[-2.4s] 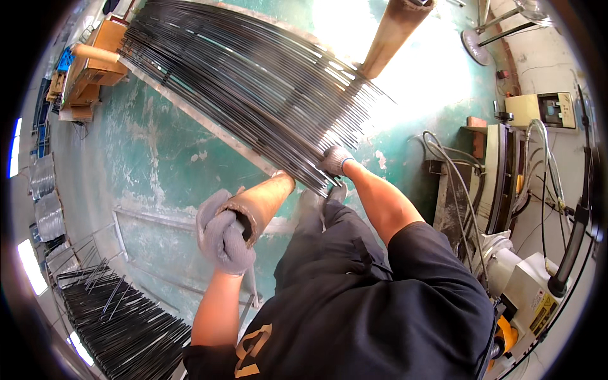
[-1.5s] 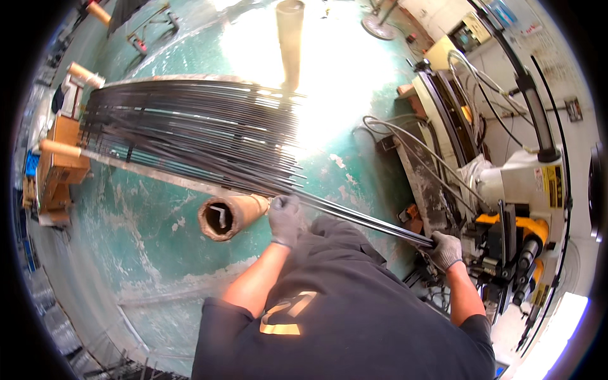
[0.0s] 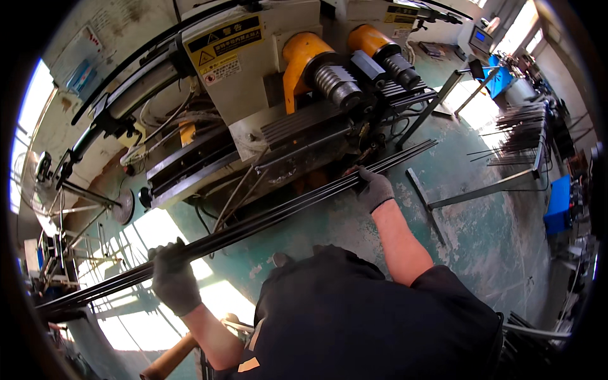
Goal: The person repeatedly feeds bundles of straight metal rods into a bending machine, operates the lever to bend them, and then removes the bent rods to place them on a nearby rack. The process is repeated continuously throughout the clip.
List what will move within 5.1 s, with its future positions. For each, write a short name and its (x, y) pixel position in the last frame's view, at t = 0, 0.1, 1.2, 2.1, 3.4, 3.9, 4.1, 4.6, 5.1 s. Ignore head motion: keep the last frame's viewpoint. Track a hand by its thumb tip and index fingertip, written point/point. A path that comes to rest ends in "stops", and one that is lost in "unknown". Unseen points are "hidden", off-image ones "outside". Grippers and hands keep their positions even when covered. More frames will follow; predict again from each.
bundle of black metal rods: (255, 224) (247, 216) (317, 120) (321, 97) (155, 163) (237, 129) (277, 118) (321, 110) (321, 110)
left hand: (154, 258)/(154, 250) (115, 270)/(114, 260) (174, 178)/(185, 172) (195, 168)/(203, 160) (100, 246)/(110, 233) (101, 240)/(111, 228) (101, 256)/(110, 243) (235, 221)/(243, 218) (227, 228)/(233, 225)
right hand: (361, 167)/(356, 166) (384, 153)/(377, 154) (358, 99)/(355, 100) (385, 126)/(380, 127) (356, 231)/(353, 239) (342, 225)/(343, 232) (344, 211)/(345, 220) (357, 182)/(360, 190) (369, 227)/(370, 234)

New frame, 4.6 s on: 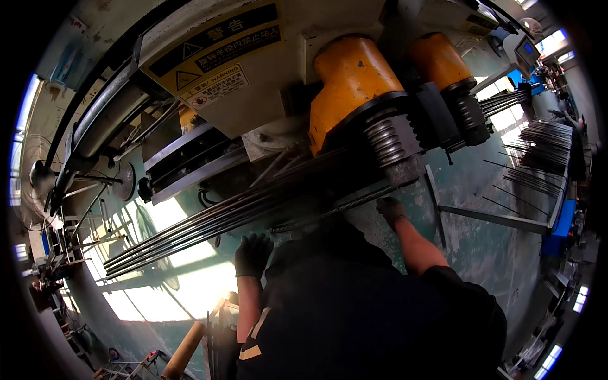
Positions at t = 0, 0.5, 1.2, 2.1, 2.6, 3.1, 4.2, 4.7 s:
bundle of black metal rods: (356, 163) (356, 163) (419, 145) (460, 171) (446, 159) (447, 159) (450, 160) (449, 164)
left hand: (244, 238)/(253, 234) (236, 239)/(242, 237) (166, 227)/(175, 209) unknown
right hand: (379, 200)/(380, 206) (382, 245)/(381, 250) (431, 145)/(425, 137) (426, 104)/(421, 99) (425, 104)/(422, 102) (425, 102)/(423, 101) (420, 105)/(415, 103) (415, 114)/(410, 109)

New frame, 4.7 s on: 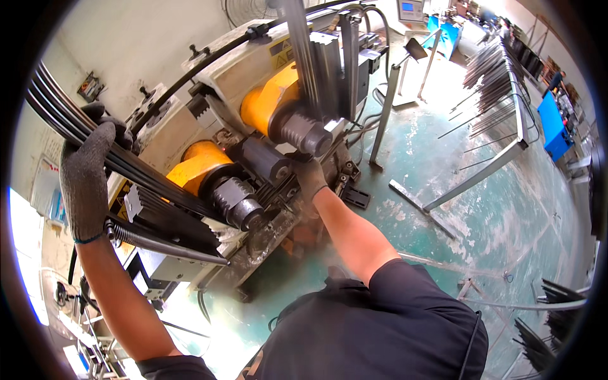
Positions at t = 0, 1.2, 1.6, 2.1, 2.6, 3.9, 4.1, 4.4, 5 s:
bundle of black metal rods: (280, 190) (295, 181) (415, 212) (529, 167) (527, 119) hidden hidden hidden hidden
left hand: (106, 125)/(106, 113) (92, 156)/(98, 151) (189, 375)/(181, 340) (411, 261)/(408, 252) (445, 237)/(437, 233) outside outside outside outside
right hand: (288, 161)/(286, 159) (285, 163)/(287, 163) (424, 178)/(421, 183) (529, 143)/(530, 146) (517, 119)/(521, 109) outside outside outside outside

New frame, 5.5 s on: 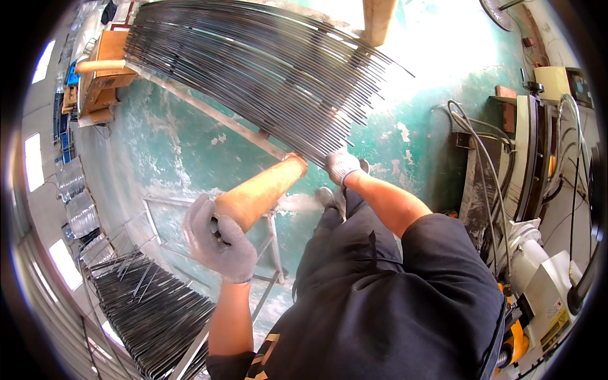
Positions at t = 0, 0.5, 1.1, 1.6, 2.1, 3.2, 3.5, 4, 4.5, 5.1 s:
bundle of black metal rods: (233, 106) (236, 109) (288, 181) (370, 277) (460, 321) (493, 336) (486, 327) (482, 330) (491, 305) (493, 324)
left hand: (219, 217)/(211, 202) (226, 223)/(221, 214) (309, 174)/(322, 180) (325, 232)/(328, 223) (510, 322)/(517, 311) (561, 229)/(558, 234) (542, 261)/(539, 266) (559, 230)/(557, 234) (558, 235)/(555, 241) (536, 280)/(531, 280)
right hand: (330, 166)/(333, 164) (333, 175)/(346, 174) (423, 300)/(426, 304) (437, 339)/(436, 343) (425, 345)/(428, 343) (472, 362)/(476, 360) (474, 338)/(474, 338) (476, 337)/(470, 342) (442, 349)/(445, 341) (447, 329)/(448, 323)

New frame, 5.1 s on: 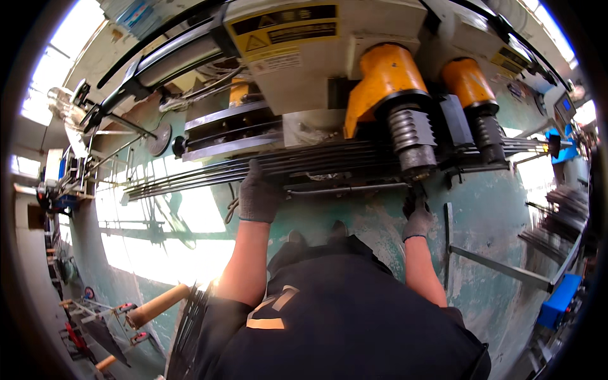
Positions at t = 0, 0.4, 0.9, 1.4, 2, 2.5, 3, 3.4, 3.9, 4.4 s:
bundle of black metal rods: (366, 159) (330, 160) (312, 157) (340, 154) (421, 142) (421, 142) (421, 142) (421, 142) (421, 142) (426, 141)
left hand: (254, 162)/(270, 154) (156, 194)/(173, 177) (117, 187)/(133, 177) (122, 180)/(139, 172) (166, 213)/(176, 209) (252, 213)/(252, 212) (264, 235)/(262, 234) (242, 210)/(245, 214) (149, 163)/(170, 147) outside
right hand: (421, 195)/(414, 196) (411, 228)/(401, 233) (373, 250)/(365, 258) (369, 245)/(363, 253) (381, 224)/(384, 228) (385, 205)/(387, 208) (373, 266)/(374, 271) (376, 250)/(380, 252) (440, 181)/(437, 177) (454, 135)/(449, 134)

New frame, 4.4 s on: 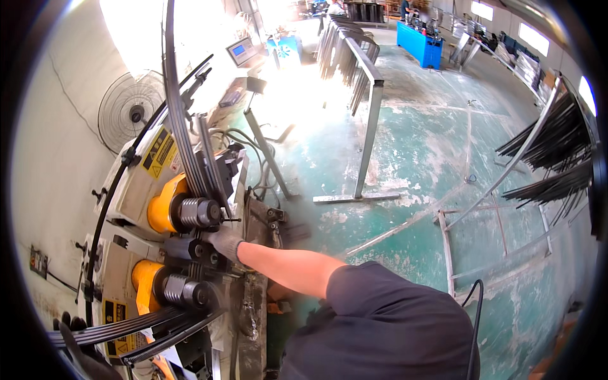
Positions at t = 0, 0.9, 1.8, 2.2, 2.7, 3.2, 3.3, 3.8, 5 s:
bundle of black metal rods: (214, 255) (209, 257) (207, 257) (207, 259) (209, 270) (216, 269) (215, 271) (218, 274) (389, 76)
left hand: (64, 330)/(62, 315) (64, 249)/(62, 245) (66, 249)/(65, 244) (59, 258)/(56, 251) (68, 280)/(66, 276) (70, 283)/(66, 280) (70, 283)/(67, 282) (83, 337)/(79, 329) (336, 200)/(329, 201)
right hand: (205, 234)/(209, 233) (193, 234)/(198, 230) (194, 234)/(196, 227) (200, 240)/(202, 239) (202, 244)/(205, 243) (202, 242)/(205, 240) (203, 243)/(206, 241) (213, 245)/(212, 245) (369, 65)/(371, 59)

